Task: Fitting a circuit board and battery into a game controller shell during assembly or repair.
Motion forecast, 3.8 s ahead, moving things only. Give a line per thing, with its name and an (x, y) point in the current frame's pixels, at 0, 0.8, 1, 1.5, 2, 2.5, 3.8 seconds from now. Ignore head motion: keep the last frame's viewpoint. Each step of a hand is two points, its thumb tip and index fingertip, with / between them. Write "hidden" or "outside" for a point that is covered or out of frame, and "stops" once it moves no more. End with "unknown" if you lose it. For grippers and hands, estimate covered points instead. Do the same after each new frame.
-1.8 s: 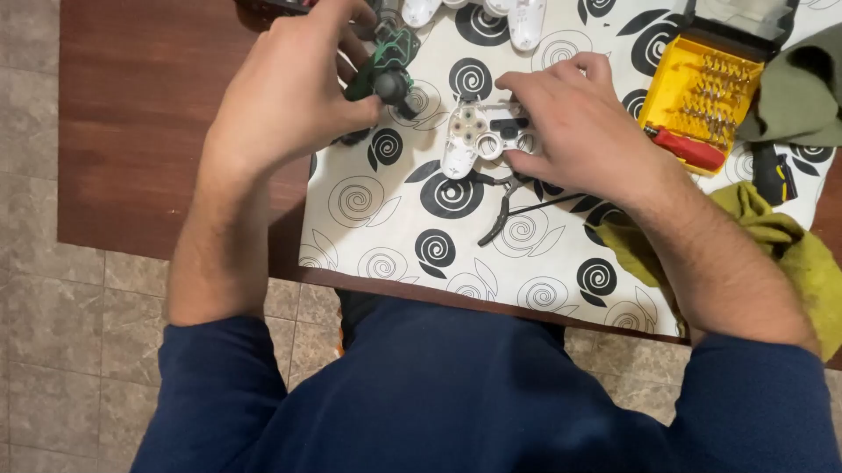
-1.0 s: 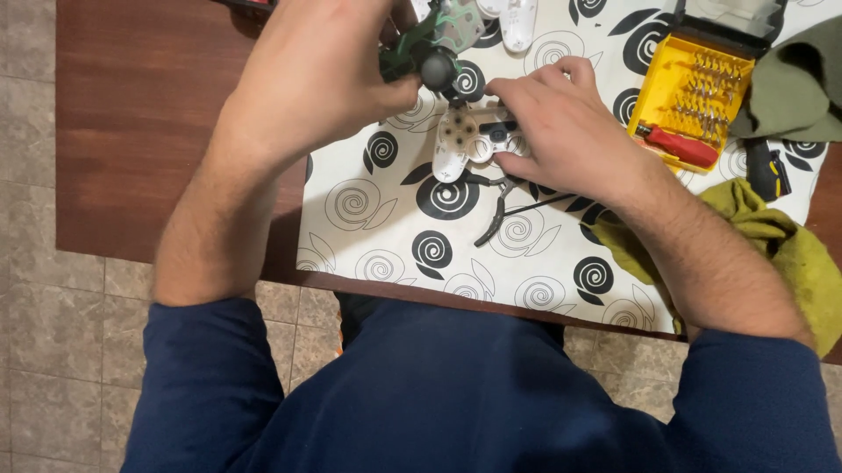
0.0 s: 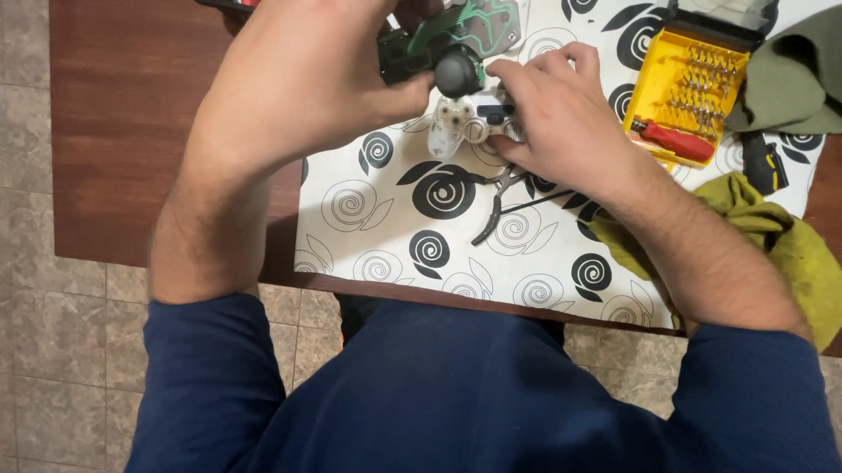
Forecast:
green circuit board with blue battery: (445, 42) (469, 49) (510, 54) (523, 67) (509, 42) (506, 46) (550, 24)
left hand: (427, 73)/(425, 21) (439, 81)/(446, 29) (481, 82)/(512, 15) (501, 98)/(555, 1) (459, 59)/(485, 17) (482, 61)/outside (531, 79)/outside
right hand: (493, 145)/(489, 72) (515, 135)/(524, 16) (552, 120)/(517, 8) (576, 45)/(546, 16) (589, 30)/(598, 20) (567, 63)/(567, 12) (548, 61)/outside

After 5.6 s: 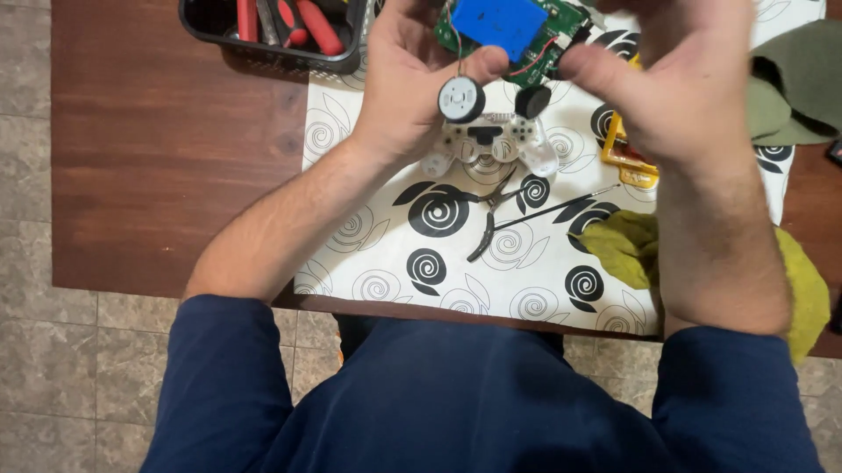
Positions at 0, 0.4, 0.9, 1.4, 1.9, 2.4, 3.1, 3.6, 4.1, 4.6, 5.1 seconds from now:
green circuit board with blue battery: (510, 29) (503, 31) (532, 21) (532, 14) (528, 10) (530, 18) (508, 73) (491, 117) (485, 127) stops
left hand: (497, 58)/outside (504, 74)/outside (468, 39)/outside (488, 55)/outside (487, 29)/outside (487, 25)/outside (472, 67)/(463, 23) (461, 111)/(457, 85) (454, 118)/(458, 106) (456, 155)/(449, 123) (438, 140)/(446, 125)
right hand: (569, 56)/outside (532, 52)/outside (572, 32)/outside (577, 20)/outside (570, 21)/outside (567, 21)/outside (545, 70)/(548, 31) (517, 116)/(516, 96) (511, 126)/(518, 111) stops

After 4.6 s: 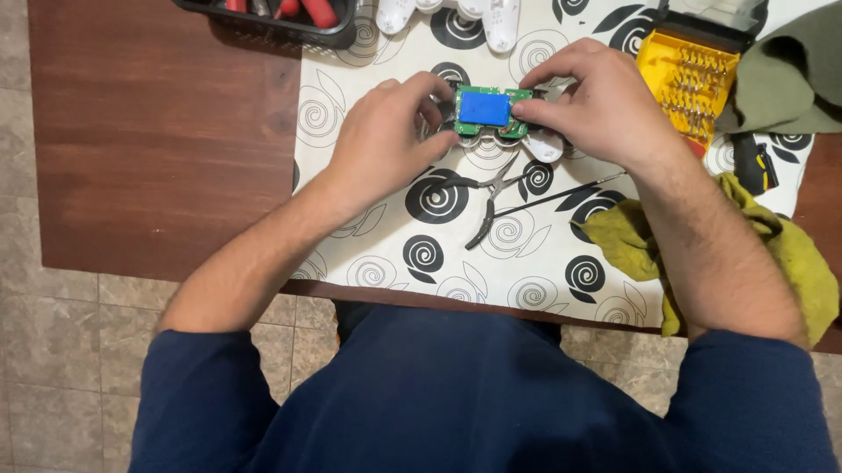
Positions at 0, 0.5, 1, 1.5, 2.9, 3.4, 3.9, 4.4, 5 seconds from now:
left hand: (456, 140)/(449, 105) (438, 123)/(446, 108) (430, 130)/(460, 125) (408, 132)/(447, 126) (435, 122)/(453, 117) (446, 107)/(444, 61) (440, 104)/(451, 83) (427, 106)/(425, 102) (433, 115)/(438, 110)
right hand: (514, 109)/(523, 89) (513, 108)/(521, 95) (512, 109)/(522, 97) (513, 110)/(521, 98) (511, 109)/(523, 98) (517, 106)/(522, 91) (543, 126)/(529, 95) (511, 151)/(512, 83) (501, 161)/(503, 102)

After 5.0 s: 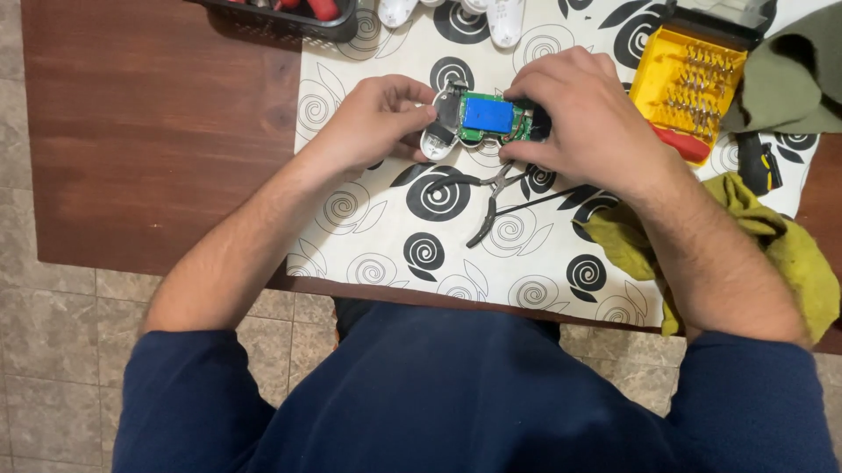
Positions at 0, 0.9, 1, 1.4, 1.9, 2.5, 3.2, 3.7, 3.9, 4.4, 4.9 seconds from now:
green circuit board with blue battery: (491, 116) (494, 130) (495, 129) (483, 110) (473, 91) (470, 86) (472, 91) stops
white controller front shell: (488, 137) (488, 148) (489, 148) (486, 128) (478, 111) (474, 107) (476, 111) stops
left hand: (436, 112)/(441, 107) (443, 123)/(451, 98) (444, 124)/(452, 97) (427, 110)/(436, 78) (414, 94)/(419, 61) (412, 93)/(414, 58) (414, 96)/(417, 64) stops
right hand: (504, 159)/(508, 100) (508, 171)/(510, 107) (508, 170)/(511, 106) (591, 120)/(565, 34) (570, 114)/(560, 70) (562, 102)/(554, 75) (553, 113)/(531, 88) (534, 129)/(533, 95) (538, 125)/(535, 98) (550, 120)/(548, 97) (543, 125)/(535, 99)

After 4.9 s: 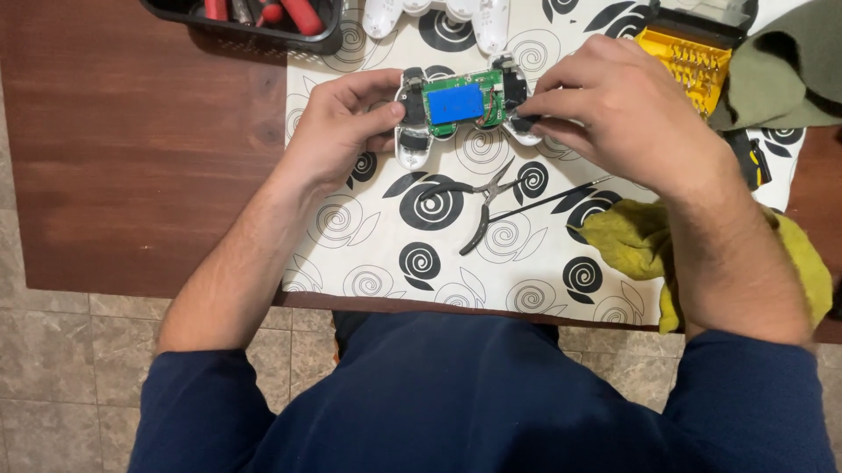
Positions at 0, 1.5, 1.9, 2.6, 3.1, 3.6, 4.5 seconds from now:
green circuit board with blue battery: (460, 102) (457, 98) (460, 97) (467, 79) (467, 76) (475, 71) (461, 94)
white controller front shell: (466, 122) (462, 116) (463, 115) (468, 100) (469, 98) (477, 93) (465, 116)
left hand: (403, 109)/(408, 78) (418, 128)/(406, 65) (413, 122)/(404, 60) (409, 109)/(404, 54) (427, 140)/(404, 55) (438, 143)/(403, 41) (476, 136)/(457, 61)
right hand: (533, 131)/(524, 106) (529, 120)/(526, 73) (533, 133)/(526, 74) (539, 106)/(528, 74) (537, 102)/(533, 61) (546, 79)/(529, 68) (574, 51)/(574, 18)

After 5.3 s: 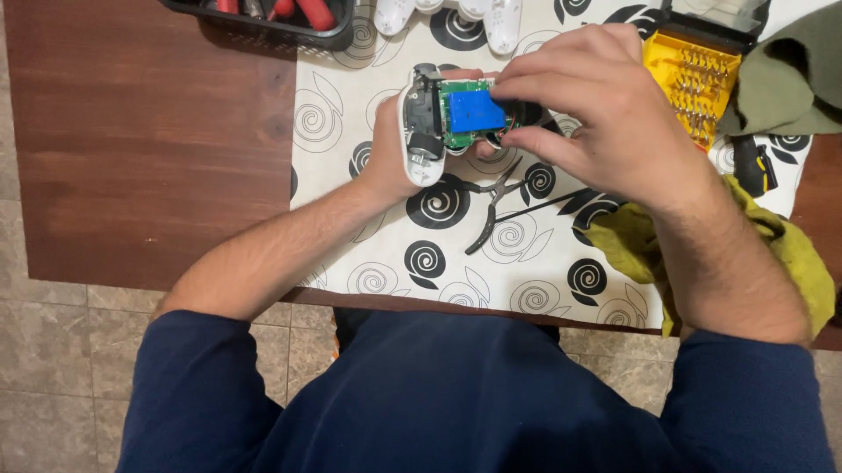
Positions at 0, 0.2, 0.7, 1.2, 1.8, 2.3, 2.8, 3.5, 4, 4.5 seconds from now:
green circuit board with blue battery: (476, 112) (484, 116) (488, 131) (486, 137) (490, 144) (481, 139) (476, 128) (474, 135) (473, 134) (375, 25)
white controller front shell: (463, 134) (469, 141) (460, 150) (459, 153) (457, 158) (457, 158) (454, 148) (477, 148) (476, 147) (378, 63)
left hand: (493, 147)/(477, 76) (498, 155)/(483, 79) (497, 165)/(486, 89) (489, 155)/(484, 93) (481, 155)/(475, 100) (493, 164)/(465, 140) (489, 152)/(480, 88) (486, 139)/(487, 80) (483, 136)/(487, 82) (400, 87)/(400, 13)
right hand: (499, 139)/(495, 93) (504, 156)/(500, 88) (482, 147)/(485, 101) (480, 155)/(483, 107) (461, 184)/(459, 104) (470, 145)/(456, 99) (478, 142)/(478, 102) (545, 102)/(558, 57) (550, 90)/(557, 69) (625, 19)/(611, 22)

